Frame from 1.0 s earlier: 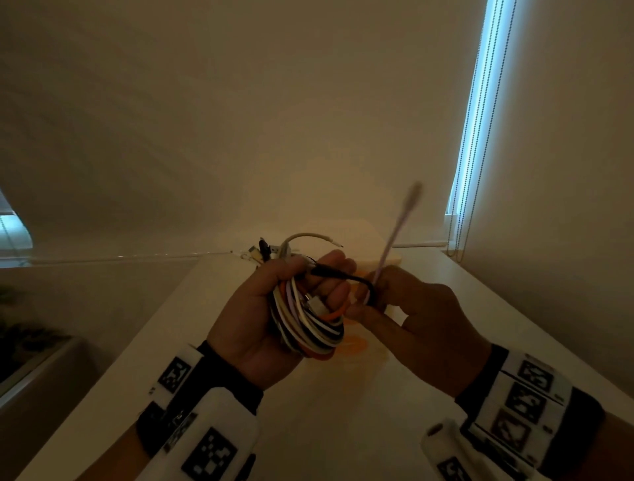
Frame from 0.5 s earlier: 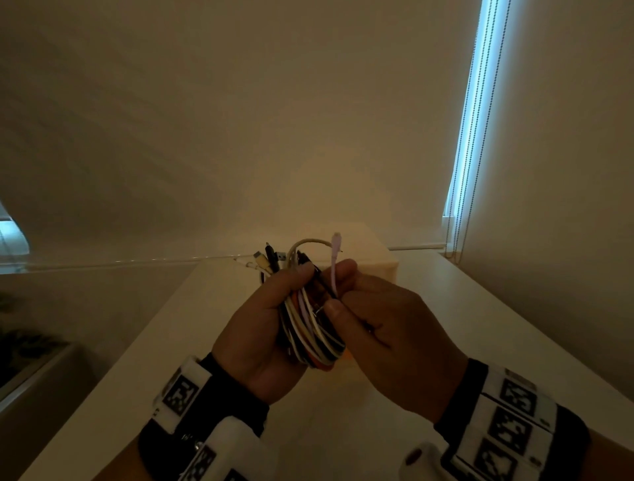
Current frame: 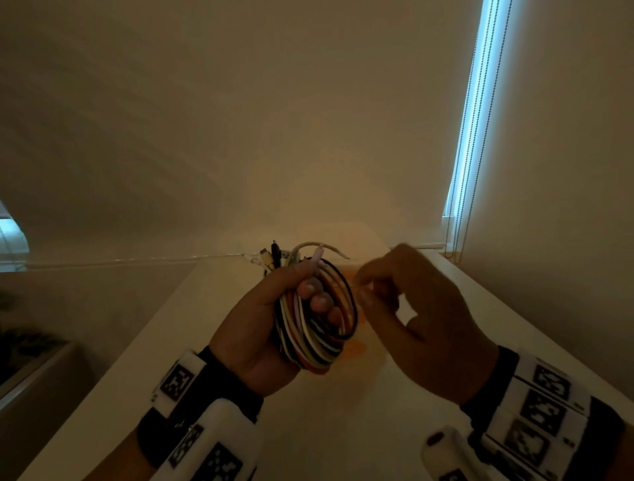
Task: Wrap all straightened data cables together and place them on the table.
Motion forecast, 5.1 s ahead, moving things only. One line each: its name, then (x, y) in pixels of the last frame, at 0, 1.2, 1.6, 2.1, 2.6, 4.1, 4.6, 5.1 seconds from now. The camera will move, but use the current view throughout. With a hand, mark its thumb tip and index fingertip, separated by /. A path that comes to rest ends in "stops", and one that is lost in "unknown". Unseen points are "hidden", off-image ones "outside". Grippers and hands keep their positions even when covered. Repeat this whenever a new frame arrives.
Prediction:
coiled bundle of multicolored data cables: (313, 312) (324, 342) (334, 235) (390, 179) (337, 173) (307, 188) (371, 233) (366, 260)
translucent plastic drawer with orange handle: (349, 350) hidden hidden hidden hidden (363, 325) (367, 309) (367, 309)
left hand: (324, 263)/(314, 286) (332, 303)/(330, 314) (342, 311)/(336, 319) (364, 320)/(351, 327) (332, 310)/(325, 312) (294, 340)/(286, 340) (383, 348)/(366, 346) unknown
right hand: (360, 294)/(352, 291) (325, 284)/(305, 280) (332, 275)/(312, 278) (341, 282)/(325, 286) (356, 283)/(334, 295) (377, 440)/(357, 461) (459, 406)/(456, 421) (399, 374)/(395, 360)

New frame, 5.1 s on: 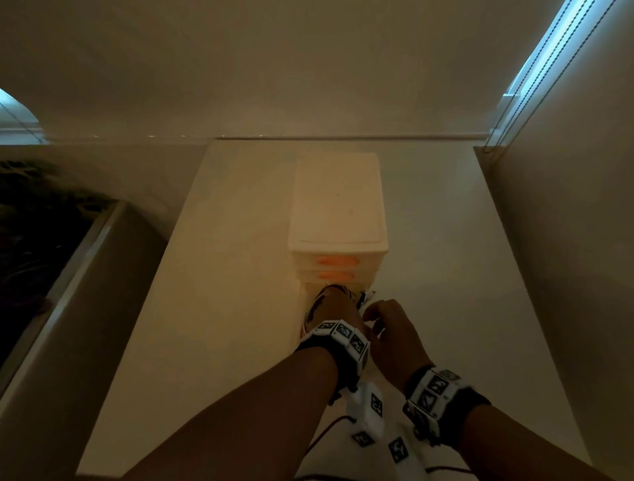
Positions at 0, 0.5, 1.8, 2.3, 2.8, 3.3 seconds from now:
coiled bundle of multicolored data cables: (332, 309) (333, 305) (305, 313) (307, 300) (307, 300) hidden
translucent plastic drawer with orange handle: (324, 354) (324, 354) (324, 354) (316, 342) (322, 310) (328, 280)
right hand: (367, 327)/(365, 320) (370, 324)/(355, 298) (321, 340)/(341, 301) (335, 376)/(348, 297) (342, 334)/(384, 281) (345, 284)/(405, 240)

